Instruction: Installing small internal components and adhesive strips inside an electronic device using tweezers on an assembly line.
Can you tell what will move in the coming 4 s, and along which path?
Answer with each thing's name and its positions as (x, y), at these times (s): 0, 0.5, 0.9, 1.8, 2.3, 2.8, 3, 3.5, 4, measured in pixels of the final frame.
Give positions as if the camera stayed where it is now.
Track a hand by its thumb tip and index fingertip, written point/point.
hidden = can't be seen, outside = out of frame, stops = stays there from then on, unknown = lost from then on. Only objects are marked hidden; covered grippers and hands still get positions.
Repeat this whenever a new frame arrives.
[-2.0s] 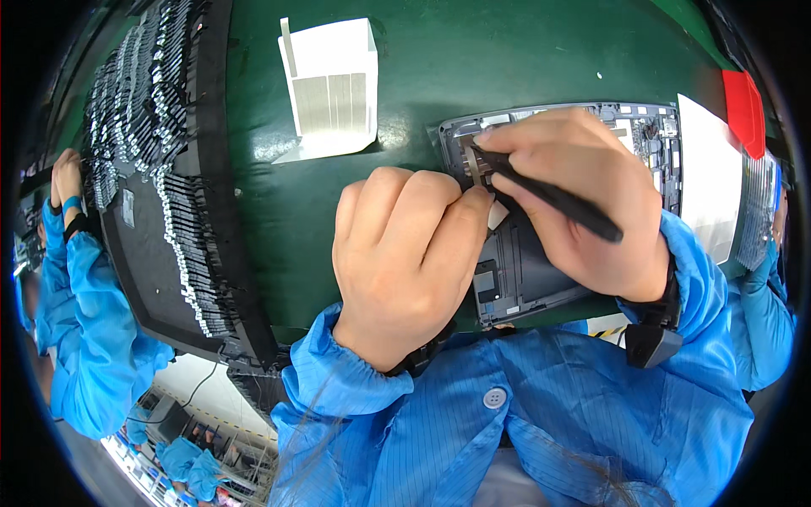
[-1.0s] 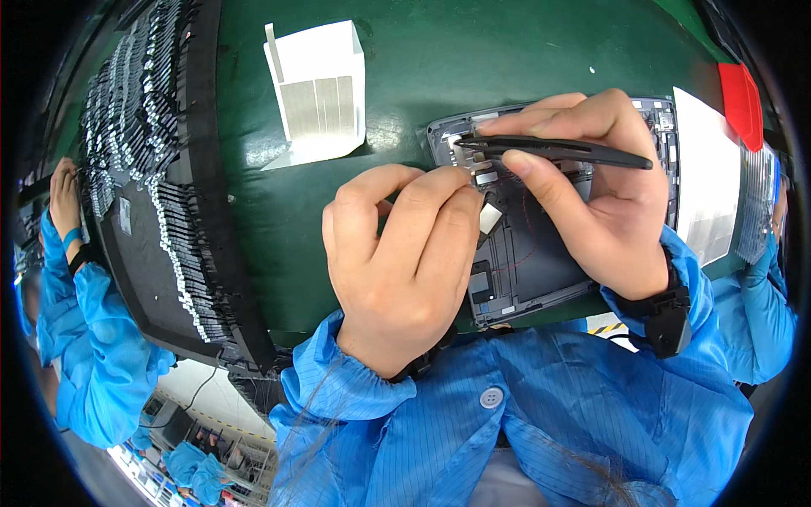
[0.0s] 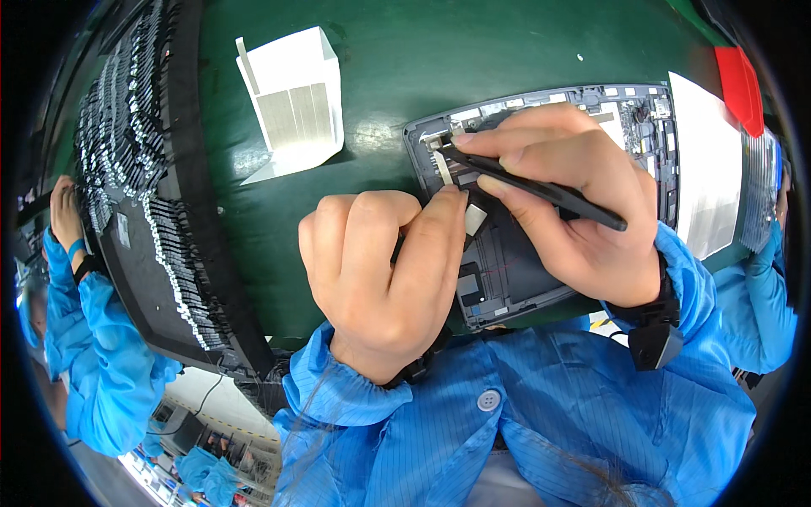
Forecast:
black tweezers: (535, 185) (542, 178) (540, 180) (536, 179) (542, 183) (572, 157) (591, 159) (524, 205) (544, 167)
thin silver adhesive strip: (445, 170) (444, 169) (443, 168) (439, 171) (444, 182) (444, 194) stops
left hand: (440, 207)/(447, 190) (440, 218)/(446, 193) (427, 223)/(439, 192) (422, 230)/(432, 203) (468, 290)/(442, 234) (457, 247)/(435, 159) (437, 231)/(427, 150) (428, 225)/(427, 147) (427, 221)/(423, 146)
right hand: (505, 176)/(523, 161) (510, 173)/(531, 155) (508, 178)/(525, 150) (503, 186)/(511, 140) (509, 184)/(518, 146) (541, 175)/(568, 139) (566, 173)/(593, 141) (565, 187)/(478, 139) (551, 173)/(477, 130)

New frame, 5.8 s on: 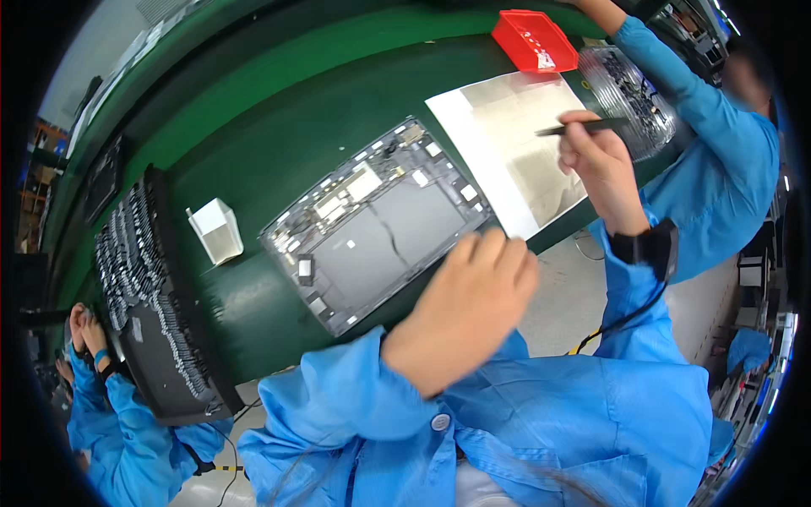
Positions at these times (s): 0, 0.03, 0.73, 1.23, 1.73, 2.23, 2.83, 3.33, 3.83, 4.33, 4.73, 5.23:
black tweezers: (583, 127) (575, 121) (490, 83) (491, 81) (491, 82) (494, 82) (543, 90) (424, 144) (413, 138) (415, 137) (373, 156) (380, 150)
short silver adhesive strip: hidden hidden hidden hidden hidden (483, 114) (513, 119) (385, 184) (383, 176) (385, 175) (339, 198) (350, 193)
left hand: (527, 306)/(542, 274) (518, 276)/(526, 243) (485, 177)/(476, 138) unknown
right hand: (574, 128)/(554, 126) (562, 124)/(547, 114) (484, 96)/(478, 87) (485, 94)/(478, 84) (484, 96)/(477, 85) (488, 94)/(481, 84) (547, 87)/(528, 84) (416, 144)/(416, 147) (408, 138)/(408, 142) (410, 136)/(411, 141) (363, 153)/(370, 153) (375, 144)/(379, 149)

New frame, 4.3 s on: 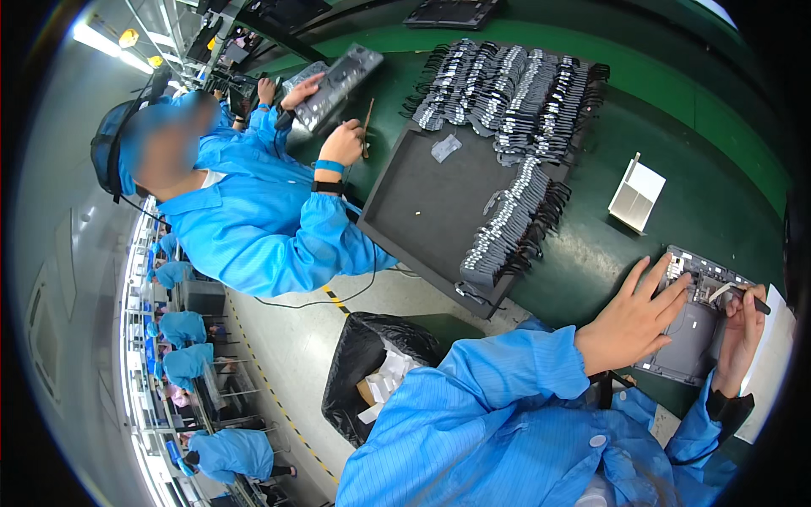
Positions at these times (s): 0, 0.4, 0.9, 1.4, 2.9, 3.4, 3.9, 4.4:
black tweezers: (750, 298) (743, 293) (750, 298) (725, 281) (720, 271) stops
short silver adhesive strip: (718, 293) (708, 285) (717, 294) (682, 265) stops
left hand: (666, 342)/(683, 290) (632, 343)/(655, 297) (646, 342)/(677, 280) (632, 336)/(643, 280) (646, 331)/(650, 288) (638, 335)/(659, 288) (638, 331)/(663, 286) (647, 326)/(673, 280)
right hand: (750, 294)/(746, 295) (743, 285)/(742, 287) (752, 293)/(749, 295) (714, 274)/(722, 274) (707, 268)/(719, 265) stops

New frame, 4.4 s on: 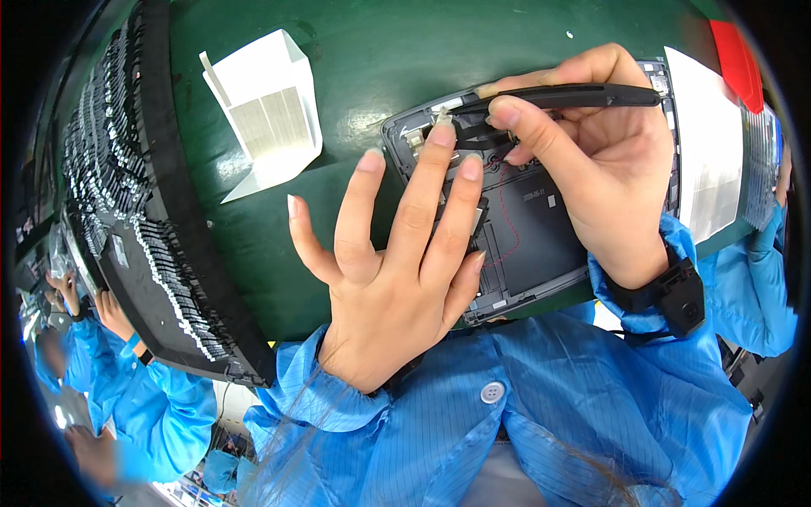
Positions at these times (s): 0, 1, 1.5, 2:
black tweezers: (558, 96) (603, 85) (739, 193) (727, 252)
left hand: (461, 248)/(454, 160) (449, 247)/(440, 136) (508, 269)/(469, 170) (516, 220)/(473, 127)
right hand: (513, 114)/(548, 80) (563, 76)/(594, 57) (748, 175)/(732, 165) (718, 241)/(715, 233)

